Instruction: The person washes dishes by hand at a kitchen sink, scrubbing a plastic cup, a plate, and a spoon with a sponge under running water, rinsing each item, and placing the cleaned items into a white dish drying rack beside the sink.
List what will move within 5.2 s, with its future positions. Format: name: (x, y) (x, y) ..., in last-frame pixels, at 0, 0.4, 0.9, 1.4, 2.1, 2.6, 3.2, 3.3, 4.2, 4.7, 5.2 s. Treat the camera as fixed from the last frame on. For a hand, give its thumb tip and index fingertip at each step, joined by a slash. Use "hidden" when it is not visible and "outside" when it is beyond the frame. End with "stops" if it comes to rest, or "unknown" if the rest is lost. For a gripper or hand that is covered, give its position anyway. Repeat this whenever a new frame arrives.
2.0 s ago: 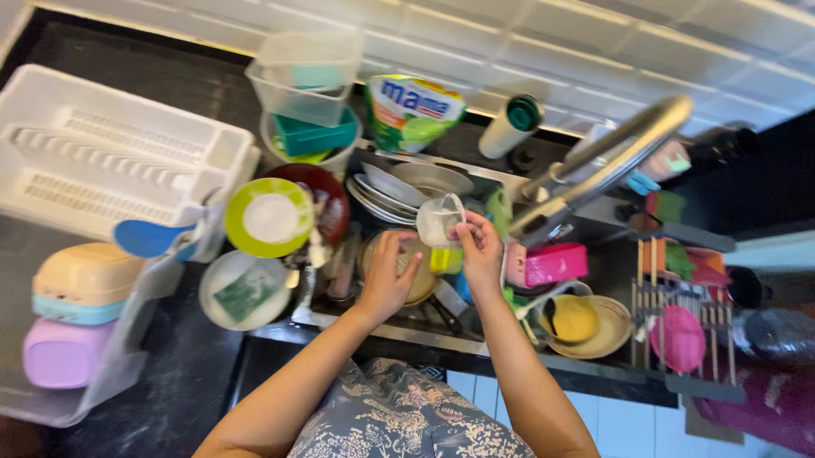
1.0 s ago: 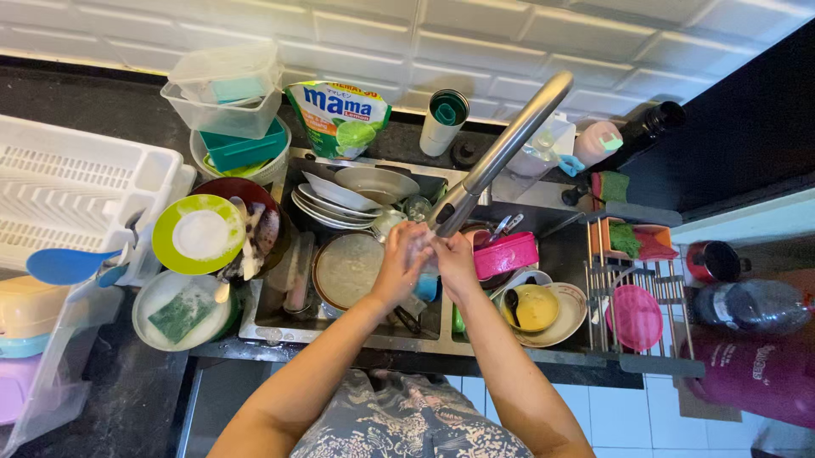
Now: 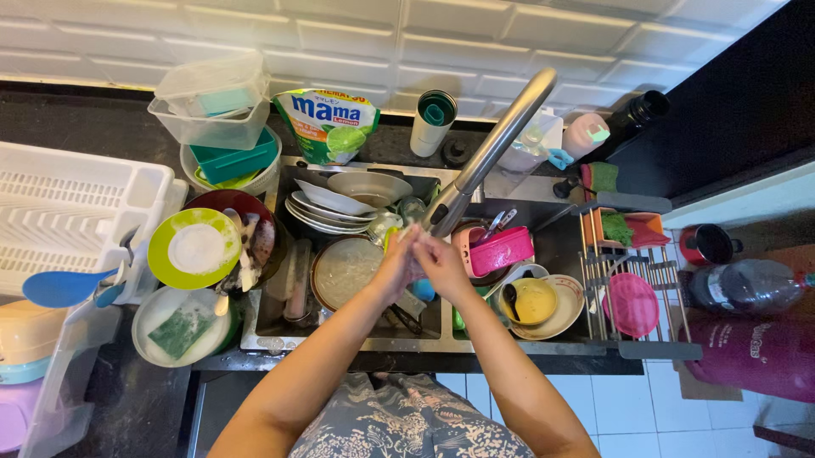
small clear plastic cup: (416, 257) (404, 254) (404, 255) (404, 258) (404, 266) (398, 265) (412, 257) (405, 255) (392, 245) (395, 256) (401, 256)
left hand: (413, 230)/(423, 240) (389, 227)/(420, 236) (382, 231)/(417, 241) (386, 240)/(414, 250) (388, 263)/(390, 255) (387, 237)/(389, 256) (401, 238)/(398, 231) (401, 238)/(401, 223) (379, 232)/(401, 226) (382, 239)/(406, 242) (385, 244)/(410, 247)
right hand: (413, 246)/(408, 240) (404, 301)/(409, 279) (406, 303)/(404, 277) (402, 293)/(402, 286) (422, 293)/(417, 295) (415, 291)/(416, 285) (420, 234)/(405, 240) (406, 246)/(395, 243) (415, 294)/(405, 270) (415, 299)/(406, 274) (393, 293)/(384, 279)

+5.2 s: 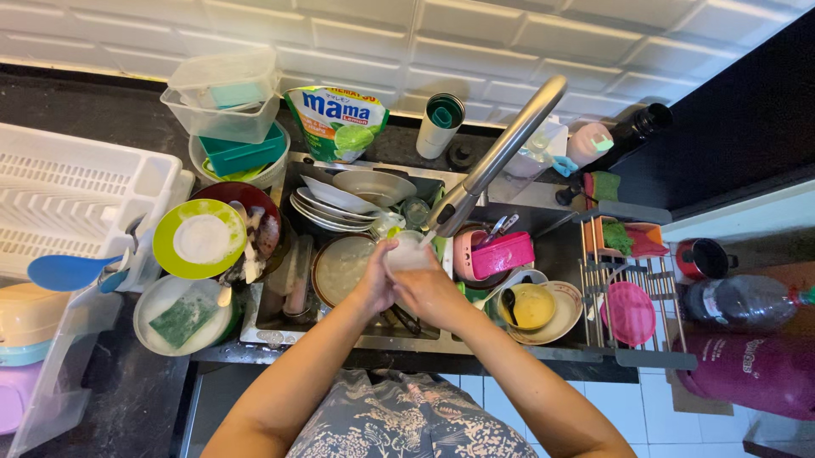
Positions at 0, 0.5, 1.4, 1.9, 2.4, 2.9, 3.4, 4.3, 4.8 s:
small clear plastic cup: (407, 256) (408, 277) (404, 246) (422, 253) (418, 248) (417, 249) (420, 252) (419, 261) (402, 265)
left hand: (392, 243)/(416, 248) (393, 270)/(395, 265) (397, 230)/(384, 215) (428, 252)/(397, 221) (404, 235)/(409, 234) (400, 233)/(420, 245) (403, 238)/(426, 253) (402, 253)/(400, 250) (394, 247)/(404, 244)
right hand: (399, 292)/(390, 278) (428, 304)/(417, 300) (424, 243)/(418, 247) (441, 239)/(433, 242) (400, 295)/(400, 258) (393, 298)/(397, 259) (398, 289)/(401, 265) (435, 290)/(437, 285) (420, 290)/(424, 273)

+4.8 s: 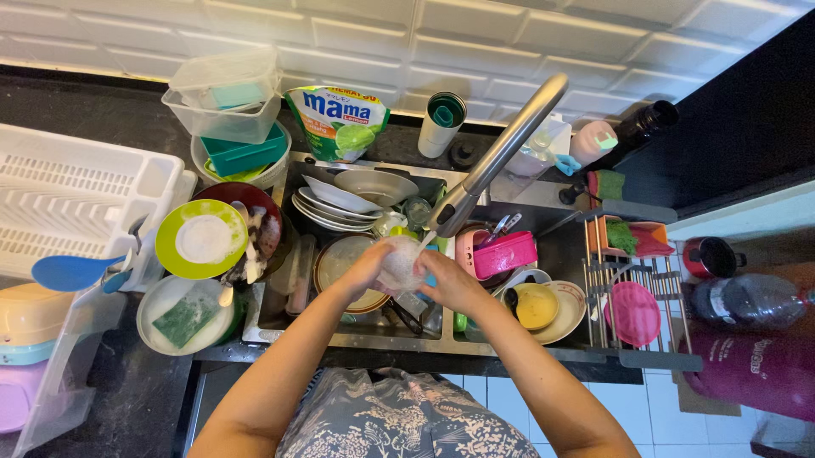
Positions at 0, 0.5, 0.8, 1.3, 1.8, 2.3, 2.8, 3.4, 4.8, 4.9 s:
small clear plastic cup: (400, 265) (400, 263) (399, 251) (405, 248) (418, 250) (413, 254) (414, 258) (416, 266) (414, 258) (414, 257)
left hand: (392, 247)/(403, 243) (390, 255)/(389, 237) (394, 232)/(393, 223) (382, 227)/(400, 228) (401, 233)/(420, 236) (390, 235)/(405, 232) (401, 241)/(409, 245) (399, 246)/(401, 243) (430, 291)/(424, 274) (427, 289)/(411, 274)
right hand: (417, 289)/(421, 272) (411, 246)/(410, 248) (412, 244)/(408, 243) (405, 299)/(398, 272) (404, 285)/(408, 275) (405, 290)/(428, 268) (429, 257)/(425, 243) (429, 260)/(431, 248) (435, 248)/(423, 244) (436, 247)/(426, 240)

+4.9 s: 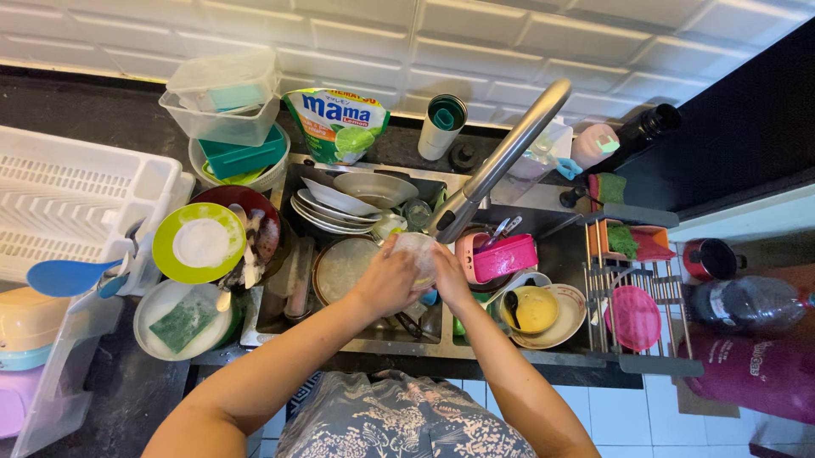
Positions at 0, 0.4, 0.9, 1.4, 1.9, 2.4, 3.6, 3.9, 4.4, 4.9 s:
small clear plastic cup: (414, 260) (399, 256) (384, 262) (396, 258) (424, 257) (409, 248) (399, 254) (410, 259) (408, 270) (405, 264)
left hand: (426, 292)/(410, 277) (415, 289)/(401, 279) (395, 280)/(389, 277) (398, 251)/(386, 245) (425, 250)/(421, 221) (389, 220)/(415, 242) (379, 240)/(396, 238) (392, 241)/(410, 237) (401, 266)/(391, 252) (390, 258)/(389, 238)
right hand: (436, 249)/(426, 242) (421, 247)/(412, 254) (405, 240)/(398, 241) (409, 237)/(406, 238) (436, 242)/(423, 248) (421, 246)/(423, 256) (399, 297)/(397, 282) (393, 292)/(400, 274) (408, 299)/(403, 299) (419, 292)/(418, 290)

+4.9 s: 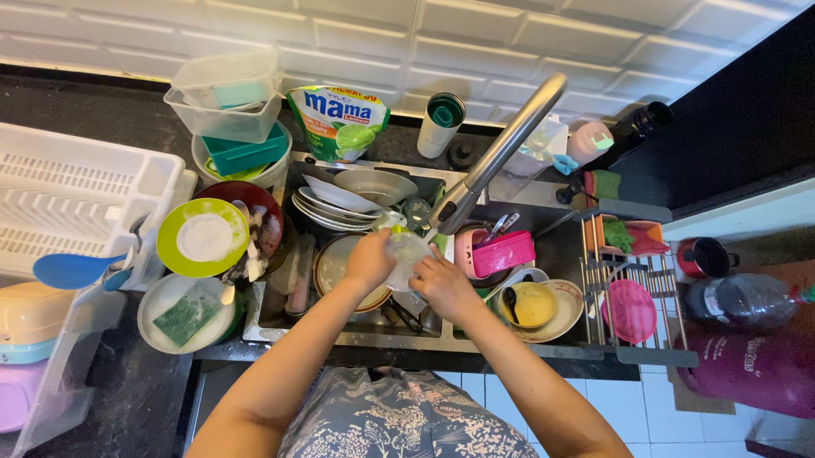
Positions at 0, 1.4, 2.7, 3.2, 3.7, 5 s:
small clear plastic cup: (406, 261) (409, 260) (402, 258) (426, 255) (419, 251) (402, 255)
left hand: (391, 256)/(390, 235) (392, 244)/(405, 242) (398, 237)/(392, 227) (420, 239)/(416, 232) (418, 240)/(397, 228) (387, 238)/(415, 245)
right hand: (421, 288)/(420, 286) (412, 294)/(400, 290) (415, 246)/(406, 256) (435, 237)/(420, 239) (431, 234)/(423, 241) (404, 295)/(405, 278)

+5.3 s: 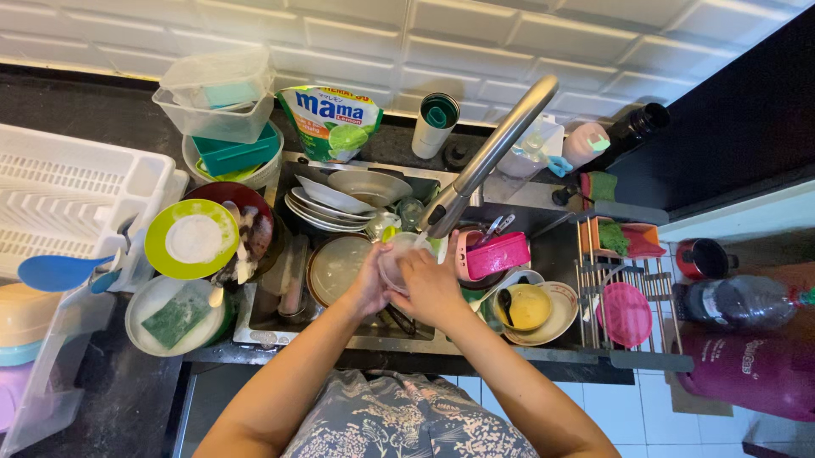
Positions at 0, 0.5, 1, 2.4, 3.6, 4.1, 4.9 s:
small clear plastic cup: (405, 260) (405, 260) (390, 269) (239, 259) outside outside outside
left hand: (386, 244)/(415, 253) (378, 254)/(393, 256) (377, 262)/(377, 263) (274, 280)/(203, 248) (8, 427)/outside (45, 353)/outside (194, 277)/(168, 264)
right hand: (392, 297)/(404, 261) (407, 293)/(410, 290) (402, 293)/(401, 283) (276, 278)/(286, 238) outside (25, 362)/(12, 334) (229, 259)/(238, 230)

